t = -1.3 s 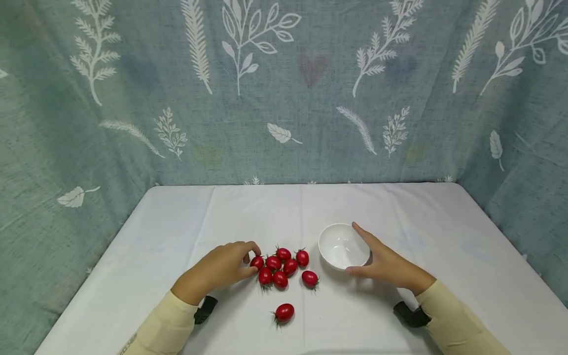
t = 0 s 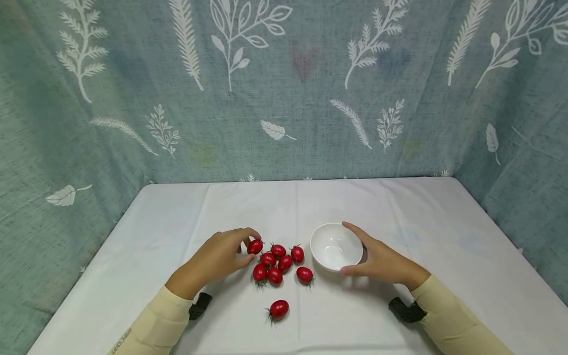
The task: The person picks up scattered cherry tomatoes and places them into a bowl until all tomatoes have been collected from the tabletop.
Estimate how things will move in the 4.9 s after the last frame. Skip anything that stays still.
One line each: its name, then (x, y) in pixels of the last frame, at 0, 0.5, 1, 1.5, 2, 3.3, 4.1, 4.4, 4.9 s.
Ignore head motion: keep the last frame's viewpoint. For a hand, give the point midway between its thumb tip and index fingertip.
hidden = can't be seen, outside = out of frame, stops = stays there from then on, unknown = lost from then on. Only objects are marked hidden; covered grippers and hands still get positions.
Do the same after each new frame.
red cherry tomato: (255, 247) (269, 239) (287, 238) (308, 232) (321, 228) (330, 246) (329, 250) (332, 255) (332, 255)
left hand: (247, 249) (260, 241) (278, 242) (300, 235) (312, 231) (320, 248) (317, 242) (308, 238) (286, 236)

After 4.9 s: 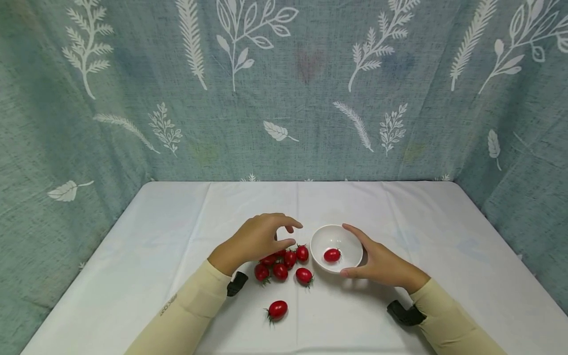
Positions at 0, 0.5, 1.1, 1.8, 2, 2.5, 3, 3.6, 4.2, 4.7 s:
red cherry tomato: hidden (279, 250) (279, 250) (279, 248) (279, 248) (280, 243) (297, 236) (318, 236) (327, 241) (329, 246)
left hand: (287, 237) (274, 242) (271, 248) (272, 249) (272, 249) (273, 246) (288, 239) (309, 238) (319, 242) (321, 245)

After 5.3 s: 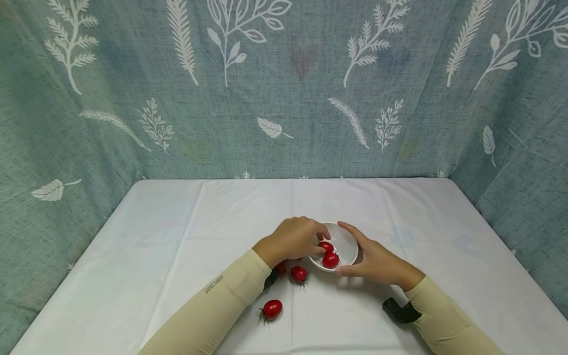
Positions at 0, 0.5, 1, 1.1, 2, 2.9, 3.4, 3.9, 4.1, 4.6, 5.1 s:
red cherry tomato: (263, 260) (263, 260) (263, 260) (263, 260) (261, 256) (271, 244) (298, 235) (314, 239) (317, 240) (319, 244) (321, 246)
left hand: (316, 246) (300, 236) (264, 244) (261, 247) (255, 256) (263, 246) (290, 237) (306, 240) (309, 242) (312, 246) (314, 248)

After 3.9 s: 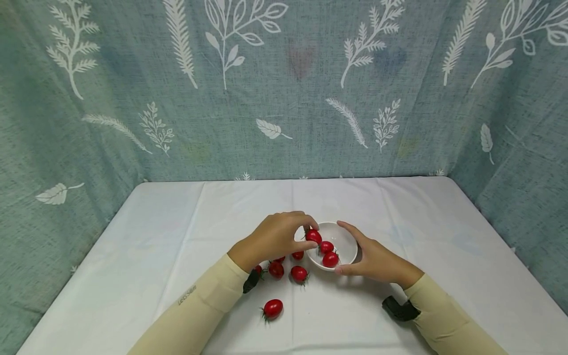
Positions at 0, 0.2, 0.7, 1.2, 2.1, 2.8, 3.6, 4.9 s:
red cherry tomato: (313, 238) (316, 240) (319, 243) (321, 245) (320, 253) stops
red cherry tomato: (280, 258) (280, 258) (280, 258) (280, 258) (280, 258) (280, 258) (280, 258) (282, 246)
left hand: (305, 239) (309, 242) (312, 245) (313, 247) (313, 245) (290, 243) (273, 246) (274, 249)

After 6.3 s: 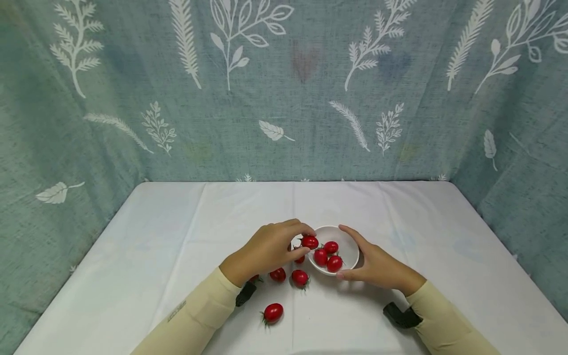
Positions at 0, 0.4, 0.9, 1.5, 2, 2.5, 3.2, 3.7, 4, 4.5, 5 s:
red cherry tomato: (310, 243) (323, 241) stops
left hand: (300, 244) (313, 242) (315, 243) (316, 245) (306, 241) (294, 244) (292, 251) stops

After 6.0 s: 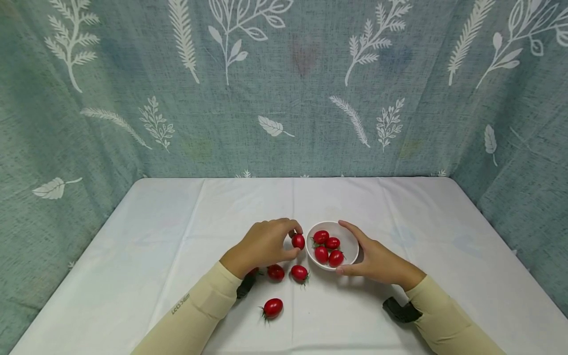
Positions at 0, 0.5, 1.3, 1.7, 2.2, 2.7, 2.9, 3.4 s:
red cherry tomato: (298, 242) (299, 234) (306, 233) (310, 238) (317, 239) (319, 241) (319, 241) (314, 244)
left hand: (288, 243) (289, 236) (295, 235) (301, 240) (307, 240) stops

